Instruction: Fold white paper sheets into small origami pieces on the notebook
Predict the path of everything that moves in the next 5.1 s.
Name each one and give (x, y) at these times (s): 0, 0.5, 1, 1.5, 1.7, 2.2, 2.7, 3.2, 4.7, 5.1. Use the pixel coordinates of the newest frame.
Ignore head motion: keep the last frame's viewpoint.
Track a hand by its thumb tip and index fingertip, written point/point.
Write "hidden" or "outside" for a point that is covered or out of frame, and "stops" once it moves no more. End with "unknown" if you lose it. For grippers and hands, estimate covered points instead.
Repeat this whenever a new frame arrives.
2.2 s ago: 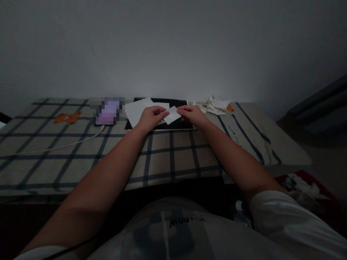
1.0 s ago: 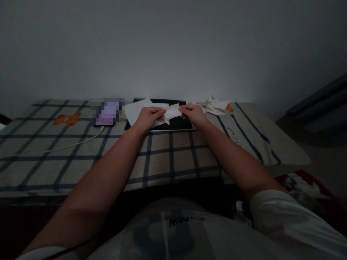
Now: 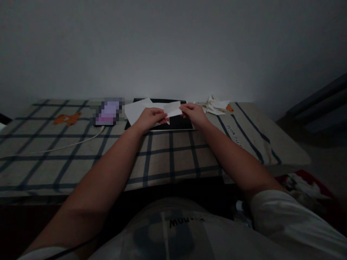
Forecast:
small folded white paper: (172, 110) (173, 112) (174, 112) (170, 116) (168, 116) (170, 116) (170, 115) (171, 116) stops
left hand: (169, 114)/(166, 118) (166, 110)/(166, 112) (168, 114)/(168, 107) (174, 115)/(169, 115) (172, 114)/(168, 115) (173, 115)/(169, 115) (172, 115)/(166, 119) (173, 115)/(167, 118) (174, 115)/(169, 117) (173, 116)/(170, 117)
right hand: (177, 107)/(177, 108) (177, 109)/(176, 110) (178, 109)/(178, 109) (170, 115)/(170, 116) (169, 116)/(169, 117) (170, 117)/(171, 115) (172, 116)/(172, 114) (171, 116)/(173, 115) (173, 115)/(175, 114) (172, 114)/(176, 113)

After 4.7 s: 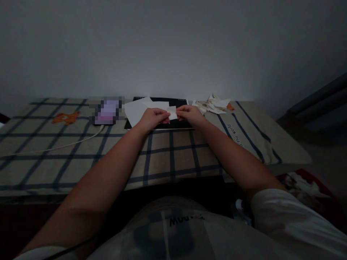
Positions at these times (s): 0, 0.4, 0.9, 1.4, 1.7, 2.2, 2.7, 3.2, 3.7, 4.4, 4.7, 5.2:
left hand: (174, 113)/(169, 116) (173, 115)/(170, 116) (172, 119)/(170, 117) (168, 114)/(170, 110) (167, 112)/(171, 112) (171, 117)/(171, 111) (172, 115)/(170, 109) (173, 117)/(170, 119) stops

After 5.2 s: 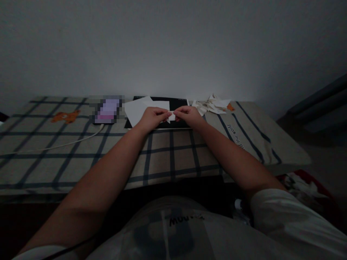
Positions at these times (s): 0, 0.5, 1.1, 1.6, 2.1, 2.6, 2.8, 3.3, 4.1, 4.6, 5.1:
left hand: (173, 114)/(168, 119) (172, 115)/(167, 122) (171, 114)/(165, 121) (170, 112)/(165, 120) (170, 113)/(167, 119) (173, 113)/(169, 113) (174, 114)/(171, 112) (173, 113)/(170, 116) (173, 115)/(169, 114) (174, 115)/(168, 120) (173, 114)/(170, 117)

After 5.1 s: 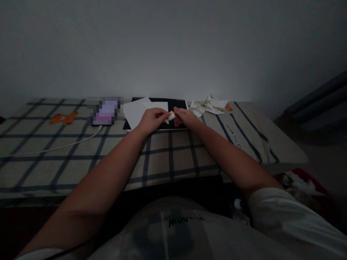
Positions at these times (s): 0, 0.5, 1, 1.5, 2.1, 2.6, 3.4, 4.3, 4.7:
small folded white paper: (171, 116) (170, 115) (169, 115) (169, 116) (168, 115) (194, 108) hidden hidden hidden
white paper sheet: (136, 110) (136, 110) (136, 110) (136, 110) (136, 110) (136, 110) (134, 107) (143, 108) (143, 108)
diagonally creased white paper square: (161, 105) (161, 105) (161, 105) (161, 105) (161, 105) (161, 105) (161, 105) (166, 114) (164, 115)
left hand: (172, 114)/(169, 118) (172, 113)/(166, 117) (168, 113)/(164, 116) (169, 114)/(168, 113) (167, 112)/(165, 113) (165, 109)/(166, 110) (154, 114)/(152, 109) (164, 121)/(157, 108) (160, 130)/(155, 111)
right hand: (167, 110)/(174, 118) (168, 115)/(171, 118) (168, 114)/(173, 120) (168, 113)/(172, 121) (169, 118)/(171, 118) (198, 108)/(198, 108) (176, 116)/(174, 112) (171, 130)/(167, 125) (171, 126)/(167, 126)

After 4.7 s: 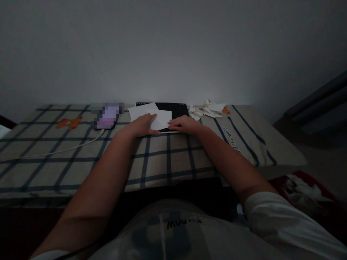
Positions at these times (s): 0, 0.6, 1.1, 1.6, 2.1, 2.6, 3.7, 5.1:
white paper sheet: (143, 113) (144, 114) (140, 112) (135, 109) (134, 91) (141, 119) hidden hidden
diagonally creased white paper square: (163, 119) (166, 117) (165, 114) (165, 117) hidden hidden (162, 115) (156, 113)
left hand: (160, 133)/(155, 115) (151, 125)/(150, 127) (145, 122)/(147, 117) (135, 119)/(138, 109) (124, 112)/(134, 103) (145, 133)/(151, 128) (151, 131)/(151, 125) (153, 109)/(156, 120)
right hand: (170, 129)/(167, 130) (169, 131)/(163, 120) (165, 132)/(162, 126) (166, 131)/(166, 130) (170, 113)/(169, 118) (174, 106)/(174, 114) (166, 129)/(163, 127) (167, 120)/(158, 117)

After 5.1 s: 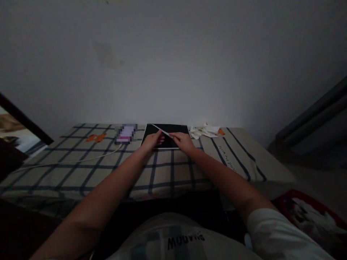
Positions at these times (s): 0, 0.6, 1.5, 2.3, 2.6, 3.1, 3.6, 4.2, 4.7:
diagonally creased white paper square: (164, 132) (166, 131) (172, 135) (166, 132) (166, 135) (166, 141) (167, 139) (168, 139) (168, 136)
left hand: (163, 129)/(164, 138) (165, 128)/(164, 131) (173, 138)/(171, 130) (160, 128)/(158, 130) (160, 131)/(157, 130) (161, 136)/(159, 125) (166, 145)/(169, 145) (164, 151)/(168, 145) (164, 142)/(166, 144)
right hand: (173, 138)/(166, 136) (177, 127)/(176, 128) (175, 129)/(177, 133) (180, 131)/(183, 136) (179, 137)/(181, 139) (173, 148)/(170, 145) (173, 150)/(170, 144) (174, 150)/(170, 144) (176, 144)/(172, 144)

